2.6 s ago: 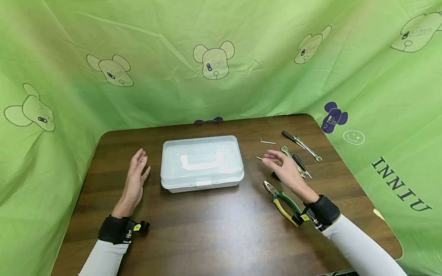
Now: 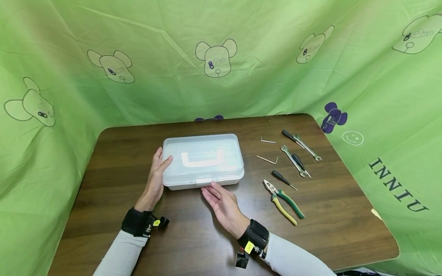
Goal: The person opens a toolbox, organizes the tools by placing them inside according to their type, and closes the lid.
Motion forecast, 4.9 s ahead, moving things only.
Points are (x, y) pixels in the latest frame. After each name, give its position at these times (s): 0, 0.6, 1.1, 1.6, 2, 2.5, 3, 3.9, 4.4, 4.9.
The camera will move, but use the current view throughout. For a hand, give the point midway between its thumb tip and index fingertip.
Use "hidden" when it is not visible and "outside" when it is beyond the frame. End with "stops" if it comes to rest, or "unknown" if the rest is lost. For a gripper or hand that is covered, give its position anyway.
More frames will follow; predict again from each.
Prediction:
right hand: (215, 184) (211, 182) (211, 183) (211, 183) (211, 183) (211, 186) (211, 188) (239, 190) (253, 174) (245, 165)

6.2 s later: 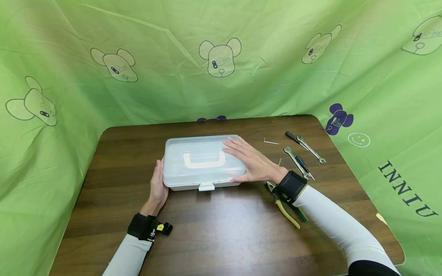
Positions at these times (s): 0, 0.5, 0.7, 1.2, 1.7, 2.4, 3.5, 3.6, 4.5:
white plastic toolbox with clear lid: (205, 163) (205, 162) (206, 161) (205, 160) (204, 158) (204, 154) stops
right hand: (231, 166) (231, 167) (231, 165) (230, 151) (229, 135) (232, 111) (235, 102) (235, 102) (232, 104)

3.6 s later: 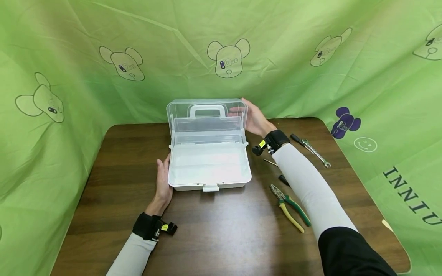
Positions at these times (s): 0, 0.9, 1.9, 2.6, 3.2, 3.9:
right hand: (241, 103) (238, 105) (240, 112) (241, 116) stops

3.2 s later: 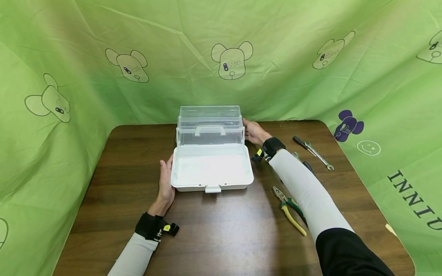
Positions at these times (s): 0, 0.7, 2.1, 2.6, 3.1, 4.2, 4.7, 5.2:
right hand: (244, 120) (244, 120) (254, 131) (262, 144) (275, 160) (291, 194) (290, 205) (291, 209)

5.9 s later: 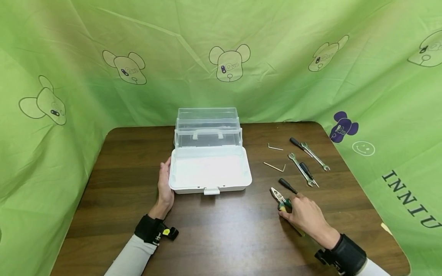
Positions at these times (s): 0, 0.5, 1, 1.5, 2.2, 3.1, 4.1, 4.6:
pliers with green and yellow handles: (289, 209) (289, 209) (289, 206) (290, 190) (274, 170) (231, 162) (215, 175) (215, 178)
right hand: (291, 214) (294, 213) (294, 209) (292, 190) (272, 169) (234, 165) (219, 176) (218, 178)

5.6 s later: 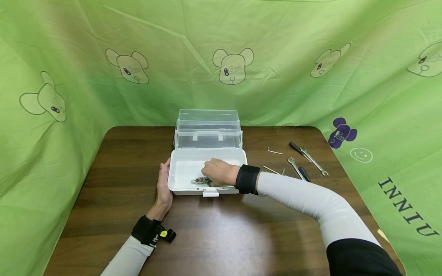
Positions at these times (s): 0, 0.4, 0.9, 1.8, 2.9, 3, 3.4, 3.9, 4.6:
right hand: (215, 181) (215, 182) (216, 182) (229, 175) (265, 161) (269, 161) (286, 169) (294, 177) (292, 188)

